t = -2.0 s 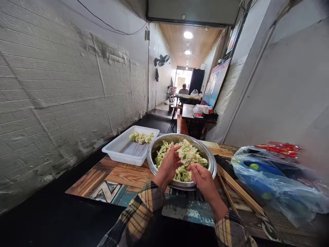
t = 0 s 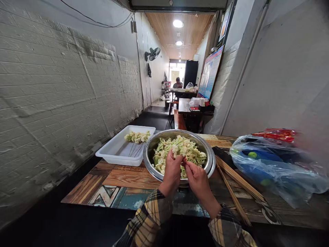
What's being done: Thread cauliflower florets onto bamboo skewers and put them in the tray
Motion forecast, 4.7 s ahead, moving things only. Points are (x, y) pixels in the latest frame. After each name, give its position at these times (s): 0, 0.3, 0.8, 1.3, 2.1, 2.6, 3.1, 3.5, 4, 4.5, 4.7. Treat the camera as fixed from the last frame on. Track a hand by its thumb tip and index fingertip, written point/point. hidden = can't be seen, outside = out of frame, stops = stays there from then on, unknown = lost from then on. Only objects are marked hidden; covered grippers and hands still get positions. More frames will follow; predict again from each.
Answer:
bamboo skewer with cauliflower: (183, 161) (184, 161) (181, 163) (181, 162) (181, 162) (178, 165) (179, 163) (180, 162) (181, 164) (182, 160) (182, 160)
left hand: (184, 157)/(181, 150) (184, 155)/(181, 151) (181, 154)/(174, 146) (178, 152)/(172, 145) (178, 152)/(173, 144) (172, 149)/(174, 148) (173, 149)/(177, 149) (175, 149)/(177, 152) (176, 151)/(175, 157) (179, 143)/(181, 146) (181, 144)/(182, 146)

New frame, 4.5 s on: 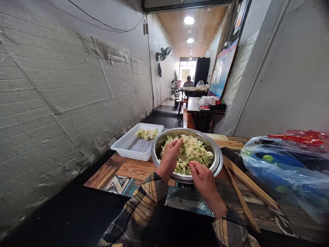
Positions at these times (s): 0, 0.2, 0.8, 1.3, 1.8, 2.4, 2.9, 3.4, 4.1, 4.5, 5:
bamboo skewer with cauliflower: (187, 156) (186, 156) (190, 152) (194, 148) (178, 150) (142, 135) (146, 136) (146, 132) hidden hidden hidden
small bundle of bamboo skewers: (242, 200) (242, 200) (242, 200) (242, 200) (242, 200) (242, 200) (242, 200) (242, 200) (248, 191) (238, 188) (246, 196)
left hand: (184, 140)/(186, 143) (185, 141)/(187, 143) (180, 140)/(183, 139) (191, 173)/(192, 169) (170, 162)/(172, 168) (141, 137)/(142, 140) (148, 140)/(147, 138) (145, 131)/(145, 132) (198, 152)/(196, 150) (198, 163)/(199, 160) (226, 230)/(225, 221)
right hand: (191, 165)/(187, 165) (191, 165)/(187, 166) (194, 162)/(189, 165) (191, 156)/(189, 159) (175, 159)/(175, 157) (184, 165)/(183, 163) (184, 166)/(182, 164) (194, 155)/(189, 154) (247, 180)/(241, 178) (238, 193)/(238, 193) (242, 197)/(240, 192)

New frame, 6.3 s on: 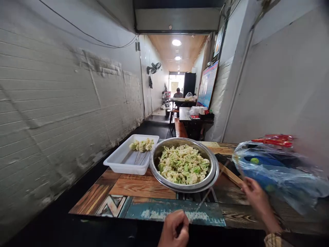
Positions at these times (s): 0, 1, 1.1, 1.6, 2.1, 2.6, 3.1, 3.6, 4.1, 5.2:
small bundle of bamboo skewers: (244, 178) (244, 195) stops
single bamboo skewer: (208, 193) (206, 172) (209, 164) (205, 178) (202, 167) (199, 164) (196, 164) stops
cauliflower floret: hidden hidden hidden (172, 155) (178, 153) (187, 155) (185, 154) (184, 156) (184, 156) (187, 159)
left hand: (185, 227)/(184, 233) (187, 205)/(189, 211) (190, 207)/(192, 212) (174, 156)/(174, 155) (178, 154)/(178, 152) (186, 150)/(187, 153) (187, 152)/(184, 154) (186, 152)/(183, 155) (186, 153)/(183, 156) (187, 154)/(184, 158)
right hand: (240, 183)/(239, 180) (214, 152)/(212, 147) (212, 150)/(210, 145) (198, 162)/(192, 158) (199, 162)/(192, 157) (197, 163)/(191, 154) (197, 165)/(191, 156) (194, 168)/(187, 157) stops

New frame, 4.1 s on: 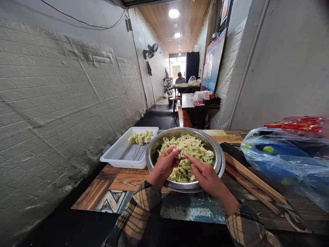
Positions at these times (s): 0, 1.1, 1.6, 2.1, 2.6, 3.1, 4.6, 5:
single bamboo skewer: (191, 163) (193, 163) (191, 164) (189, 163) (190, 162) (190, 164) (202, 157) (199, 159)
cauliflower floret: (180, 153) (183, 156) (182, 155) (181, 157) (184, 157) (182, 157) (198, 154) (194, 155)
left hand: (181, 149)/(179, 152) (183, 151)/(181, 155) (182, 152)/(180, 152) (184, 154)/(180, 155) (186, 155)/(182, 156) (183, 151)/(181, 153) (174, 168)/(179, 170) (181, 152)/(179, 148)
right hand: (192, 166)/(184, 154) (193, 166)/(185, 154) (193, 166)/(184, 155) (193, 166)/(185, 159) (193, 164)/(188, 162) (190, 165)/(188, 165) (203, 157)/(200, 163) (201, 158)/(198, 165)

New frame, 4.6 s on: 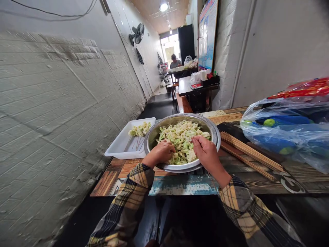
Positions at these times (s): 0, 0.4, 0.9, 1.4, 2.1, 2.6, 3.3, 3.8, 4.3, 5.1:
single bamboo skewer: (192, 140) (189, 142) (184, 143) (179, 146) (179, 145) (179, 146) (179, 147) (180, 154) (179, 152) (177, 148)
cauliflower floret: (189, 137) (185, 139) (180, 142) hidden hidden hidden hidden hidden hidden hidden
left hand: (170, 154)/(175, 155) (172, 138)/(171, 135) (171, 138)/(172, 132) (165, 136)/(164, 134) (163, 137)/(164, 133) (167, 139)/(166, 135) (173, 144)/(176, 141) (175, 150)/(181, 145) (174, 146)/(175, 146) (166, 137)/(166, 141)
right hand: (193, 139)/(192, 146) (191, 141)/(189, 148) (187, 145)/(188, 153) (182, 149)/(186, 158) (182, 149)/(185, 157) (182, 149)/(185, 156) (182, 150)/(184, 158) (187, 169)/(183, 166) unknown

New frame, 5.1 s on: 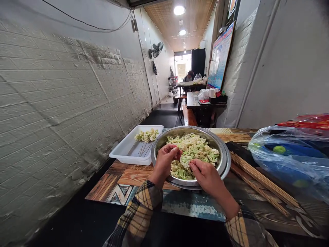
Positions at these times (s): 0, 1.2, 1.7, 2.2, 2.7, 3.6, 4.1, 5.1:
single bamboo skewer: (188, 161) (188, 160) (189, 161) (189, 159) (187, 163) (194, 162) (200, 159) (196, 158)
left hand: (180, 148)/(178, 151) (181, 150)/(179, 152) (184, 152)/(181, 155) (180, 149)/(183, 155) (181, 148)/(182, 155) (192, 154)/(186, 164) (177, 154)/(179, 156) (179, 148)/(178, 139)
right hand: (191, 165)/(191, 172) (191, 164)/(193, 173) (192, 163)/(193, 172) (192, 163)/(191, 169) (190, 165)/(187, 169) (194, 163)/(193, 169) (201, 160)/(198, 164) (198, 161)/(195, 166)

